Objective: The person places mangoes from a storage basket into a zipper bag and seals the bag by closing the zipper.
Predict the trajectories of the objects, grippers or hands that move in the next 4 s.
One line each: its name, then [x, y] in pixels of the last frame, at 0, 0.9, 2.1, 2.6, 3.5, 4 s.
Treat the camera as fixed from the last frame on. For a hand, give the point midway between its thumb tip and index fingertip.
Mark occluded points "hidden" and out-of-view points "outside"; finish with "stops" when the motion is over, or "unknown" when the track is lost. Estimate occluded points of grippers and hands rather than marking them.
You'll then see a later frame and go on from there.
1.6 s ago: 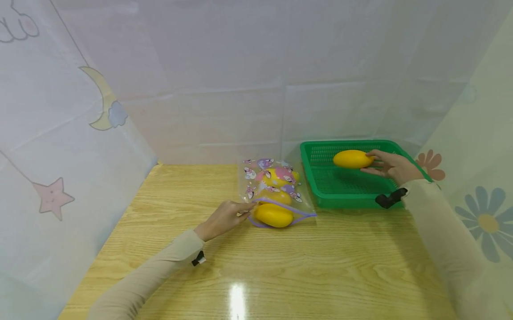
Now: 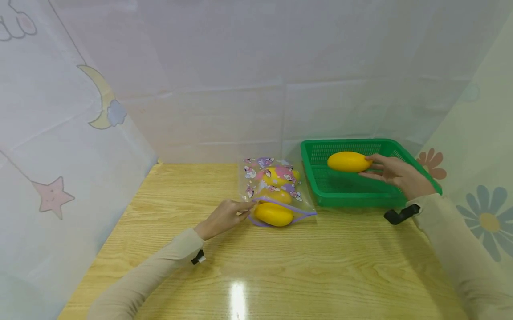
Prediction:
yellow mango: [349, 162] [341, 165] [330, 171] [325, 174] [317, 186] [312, 192]
right hand: [370, 157] [365, 161] [354, 167] [349, 171] [340, 183] [335, 189]

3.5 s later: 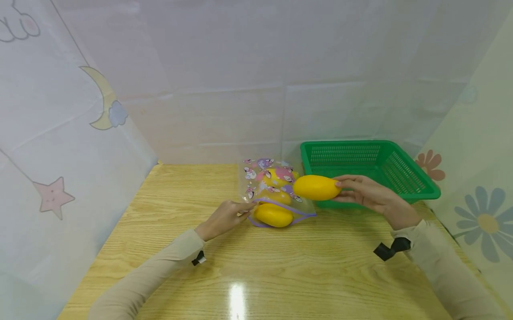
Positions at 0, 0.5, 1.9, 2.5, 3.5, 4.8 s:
yellow mango: [317, 188] [312, 193] [296, 213] [289, 221] [283, 227] [274, 216]
right hand: [339, 184] [334, 190] [316, 209] [309, 217] [301, 224] [294, 217]

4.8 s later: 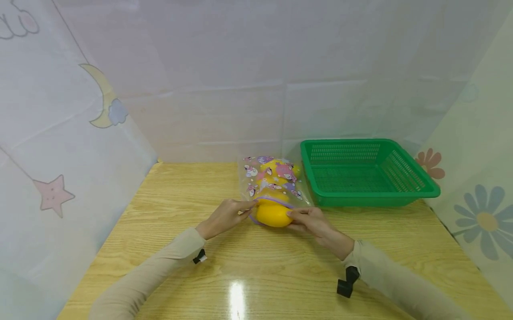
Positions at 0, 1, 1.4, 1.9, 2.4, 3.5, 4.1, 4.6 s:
right hand: [294, 215] [287, 207] [287, 207] [288, 209] [289, 210] [291, 217] [300, 214] [307, 216]

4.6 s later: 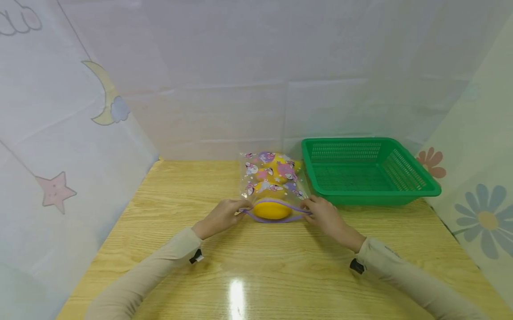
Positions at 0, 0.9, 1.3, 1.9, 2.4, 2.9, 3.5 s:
yellow mango: [272, 209] [272, 208] [270, 196] [269, 184] [271, 180] [270, 171] [268, 164]
clear patterned zipper bag with mangoes: [273, 185] [273, 185] [272, 180] [272, 175] stops
left hand: [254, 212] [253, 209] [248, 196] [240, 187] [238, 184] [236, 173] [240, 160]
right hand: [308, 214] [311, 210] [310, 197] [316, 181] [321, 176] [321, 164] [320, 152]

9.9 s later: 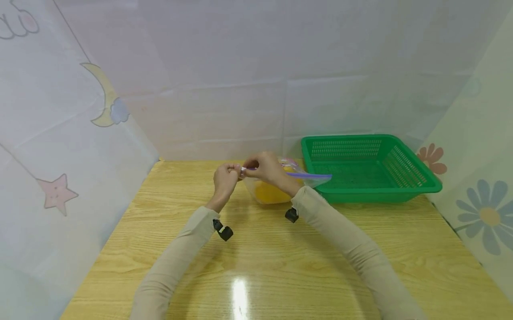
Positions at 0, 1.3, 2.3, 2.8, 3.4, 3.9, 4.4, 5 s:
left hand: [245, 166] [243, 165] [238, 161] stops
right hand: [247, 171] [252, 171] [263, 171] [270, 171] [278, 171] [285, 170] [293, 170] [301, 169]

